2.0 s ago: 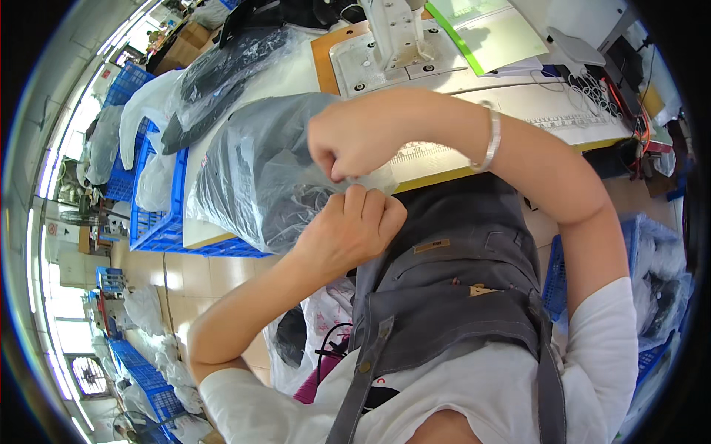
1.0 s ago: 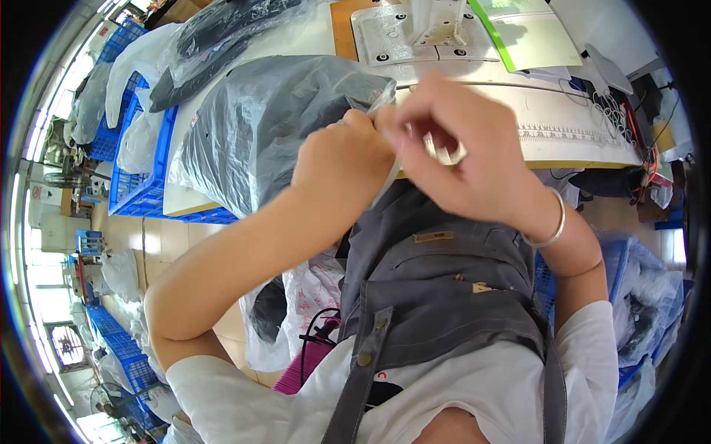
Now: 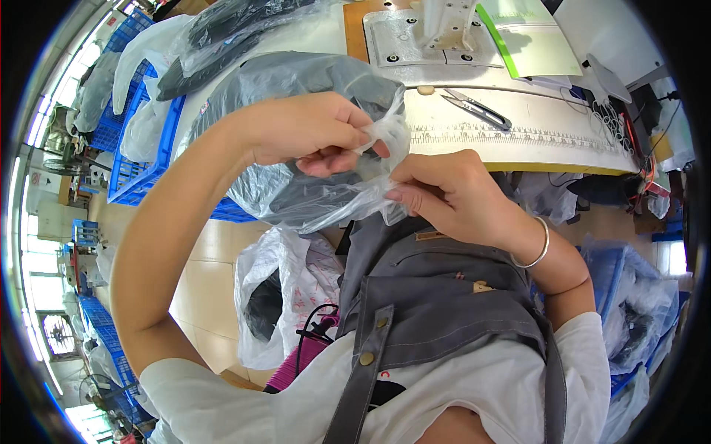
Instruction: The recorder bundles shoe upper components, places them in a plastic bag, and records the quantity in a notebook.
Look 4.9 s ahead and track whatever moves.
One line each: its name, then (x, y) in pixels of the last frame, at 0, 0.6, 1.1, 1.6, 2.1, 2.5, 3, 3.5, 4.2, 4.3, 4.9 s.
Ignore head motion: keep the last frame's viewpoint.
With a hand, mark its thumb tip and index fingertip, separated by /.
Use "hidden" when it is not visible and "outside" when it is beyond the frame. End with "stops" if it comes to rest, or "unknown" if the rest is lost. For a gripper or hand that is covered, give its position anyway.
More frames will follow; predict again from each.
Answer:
translucent plastic bag of dark shoe uppers: (300, 139) (298, 132) (298, 133) (301, 125) (299, 126) (289, 134) (281, 134) (290, 130) (293, 129) (295, 129) (294, 136)
left hand: (370, 142)/(373, 161) (376, 148)/(357, 166) (391, 120)/(400, 149) (358, 179)/(338, 193) (363, 192)/(346, 201) (345, 173)/(337, 163) (354, 173)/(348, 151) (357, 172)/(360, 149) (359, 196)/(373, 185) (349, 190)/(368, 187) (373, 185)/(371, 202)
right hand: (403, 199)/(404, 196) (406, 202)/(385, 199) (405, 213)/(413, 202) (385, 157)/(384, 148) (369, 157)/(367, 145) (360, 148)/(364, 136) (366, 155)/(367, 149) (371, 159)/(375, 151) (375, 166)/(355, 145) (376, 173)/(359, 148) (387, 198)/(387, 180)

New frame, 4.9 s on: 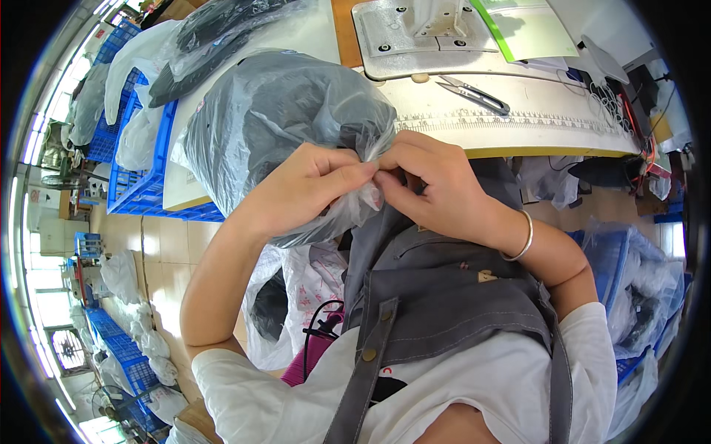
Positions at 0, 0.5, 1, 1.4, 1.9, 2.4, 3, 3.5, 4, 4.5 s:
translucent plastic bag of dark shoe uppers: (287, 131) (286, 132) (285, 127) (300, 139) (304, 130) (267, 115) (278, 121) (287, 117) (293, 116) (296, 117)
left hand: (370, 176)/(370, 194) (350, 196)/(359, 195) (341, 198)/(333, 186) (317, 157)/(308, 146) (311, 132)/(301, 122) (354, 151)/(366, 137) (344, 151)/(363, 134) (359, 138)/(353, 144) (347, 147)/(341, 142) (371, 147)/(362, 160)
right hand: (386, 188)/(385, 171) (381, 205)/(394, 191) (379, 194)/(391, 182) (400, 170)/(406, 162) (407, 151)/(415, 145) (339, 112)/(360, 98) (357, 118)/(349, 113) (363, 154)/(371, 132) (372, 150)/(374, 138) (376, 179)/(371, 170)

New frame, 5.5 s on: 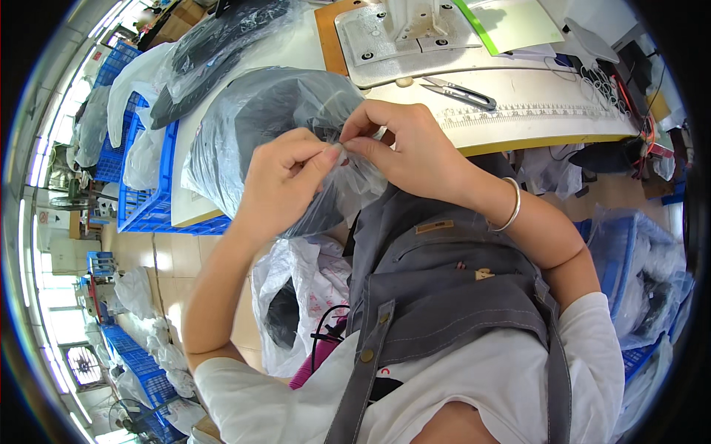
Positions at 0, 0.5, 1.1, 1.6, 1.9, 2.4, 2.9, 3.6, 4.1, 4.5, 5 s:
translucent plastic bag of dark shoe uppers: (283, 133) (279, 138) (278, 140) (278, 142) (275, 142) (274, 140) (279, 137) (281, 150) (264, 150) (467, 85) (673, 277)
left hand: (337, 155)/(337, 164) (337, 170)/(338, 162) (332, 166)/(331, 165) (332, 174)/(335, 154) (331, 170)/(336, 158) (335, 179)/(335, 165) (333, 167)/(336, 170) (304, 166)/(308, 159) (184, 194)/(181, 182) (179, 194)/(173, 183) (181, 147)/(184, 134)
right hand: (352, 147)/(352, 141) (353, 146)/(352, 135) (350, 155)/(345, 147) (350, 147)/(352, 137) (355, 160)/(346, 148) (360, 166)/(361, 152) (363, 177)/(366, 167) (377, 181)/(368, 171) (322, 169)/(285, 165) unknown

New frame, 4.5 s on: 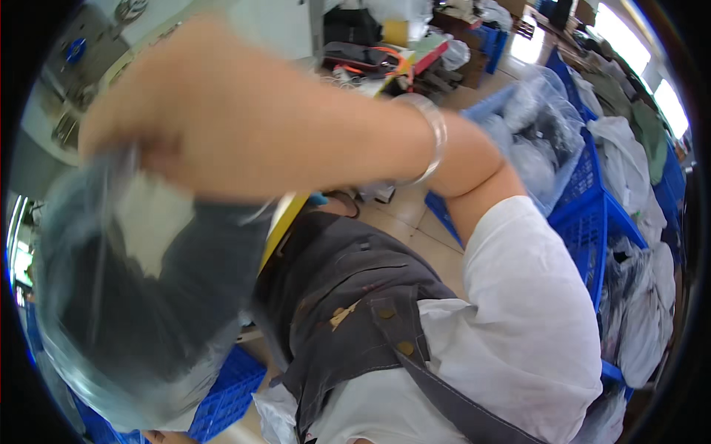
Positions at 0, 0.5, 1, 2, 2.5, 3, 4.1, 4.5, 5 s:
translucent plastic bag of dark shoe uppers: (150, 289) (535, 115) (537, 147) hidden hidden hidden hidden hidden hidden
clear bag of dark shoe uppers with size sticker: hidden hidden hidden (346, 408) (346, 408) (361, 397) outside hidden (177, 314)
left hand: (148, 408)/(139, 402) (122, 372)/(118, 362) (202, 392)/(202, 382) (352, 399)/(356, 403) (351, 386)/(348, 387) (369, 377)/(354, 375) outside unknown
right hand: (136, 172)/(109, 165) (571, 74)/(559, 58) (536, 186)/(541, 171) (168, 332)/(167, 345) (167, 407)/(157, 411) (160, 398)/(149, 405) (179, 412)/(172, 423) (129, 348)/(131, 347) (258, 247)/(249, 239)

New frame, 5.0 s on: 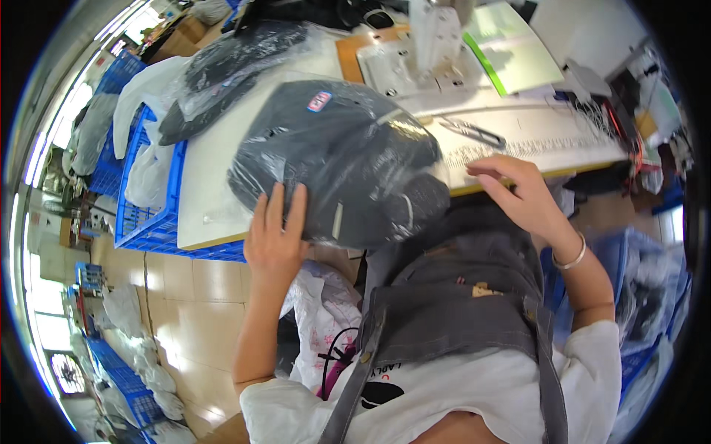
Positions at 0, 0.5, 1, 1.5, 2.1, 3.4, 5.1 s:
clear bag of dark shoe uppers with size sticker: (333, 161) (311, 184) (298, 193) (306, 198) (298, 191) (269, 145) (298, 162)
left hand: (293, 234)/(302, 189) (344, 254)/(316, 229) (346, 248)/(352, 250) (352, 255)/(360, 254) (244, 228)/(247, 229) (297, 166)/(284, 157) (388, 204)/(387, 192)
right hand: (483, 179)/(474, 164) (387, 133)/(401, 84) (431, 132)/(405, 153) (492, 186)/(445, 146) (400, 165)/(412, 170) (335, 191)/(342, 173) (407, 202)/(406, 191)

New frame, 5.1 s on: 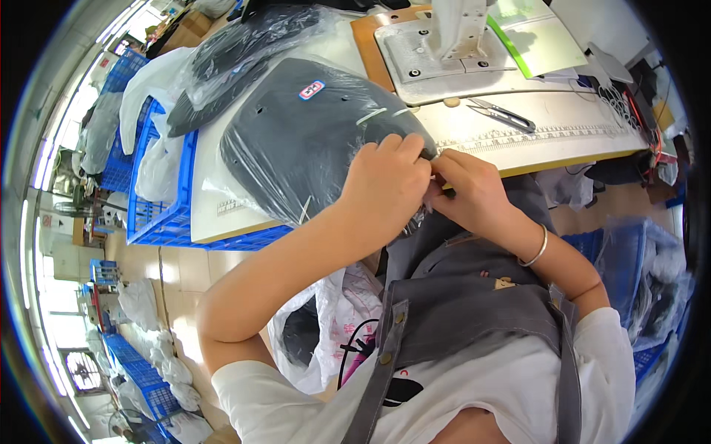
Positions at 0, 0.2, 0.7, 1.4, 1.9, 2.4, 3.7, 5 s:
clear bag of dark shoe uppers with size sticker: (317, 144) (312, 146) (318, 145) (318, 145) (328, 146) (324, 145) (325, 143) (308, 128)
left hand: (414, 188)/(413, 175) (413, 188)/(413, 176) (410, 197)/(411, 185) (405, 211)/(403, 185) (410, 211)/(414, 174) (409, 196)/(406, 171) (415, 211)/(412, 190) (316, 186)/(298, 162)
right hand: (434, 186)/(433, 174) (438, 183)/(435, 174) (430, 192)/(435, 186) (420, 195)/(425, 185) (427, 185)/(439, 178) (428, 177)/(427, 170) (473, 178)/(471, 171) (387, 147)/(379, 136)

